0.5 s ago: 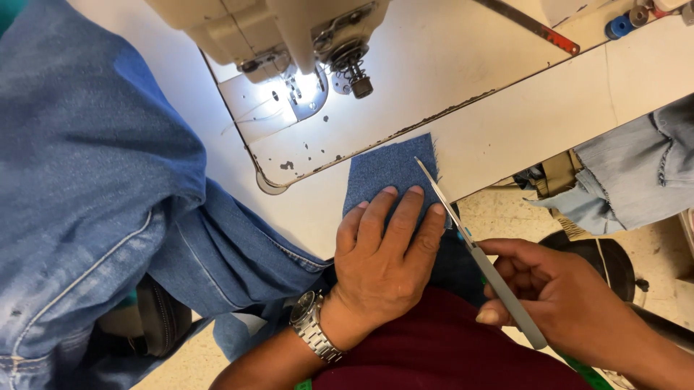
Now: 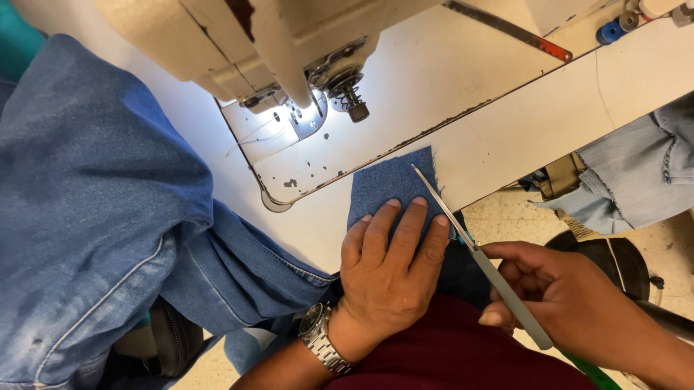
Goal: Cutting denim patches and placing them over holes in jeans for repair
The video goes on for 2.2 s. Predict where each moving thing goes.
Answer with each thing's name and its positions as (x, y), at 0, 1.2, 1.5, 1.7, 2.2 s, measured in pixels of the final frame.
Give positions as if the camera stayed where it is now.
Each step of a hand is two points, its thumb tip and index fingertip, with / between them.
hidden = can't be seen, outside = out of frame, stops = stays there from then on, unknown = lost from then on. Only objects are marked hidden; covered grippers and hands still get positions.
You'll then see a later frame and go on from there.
grey and teal scissors: (477, 253) (474, 240) (522, 173) (522, 78) (489, 95)
left hand: (442, 235)/(443, 220) (437, 239)/(441, 219) (442, 239)/(435, 221) (429, 245)/(429, 223) (390, 286)/(396, 261)
right hand: (482, 319)/(475, 257) (477, 297)/(469, 241) (518, 242)/(514, 168) (557, 132)/(538, 85) (470, 223)/(459, 204)

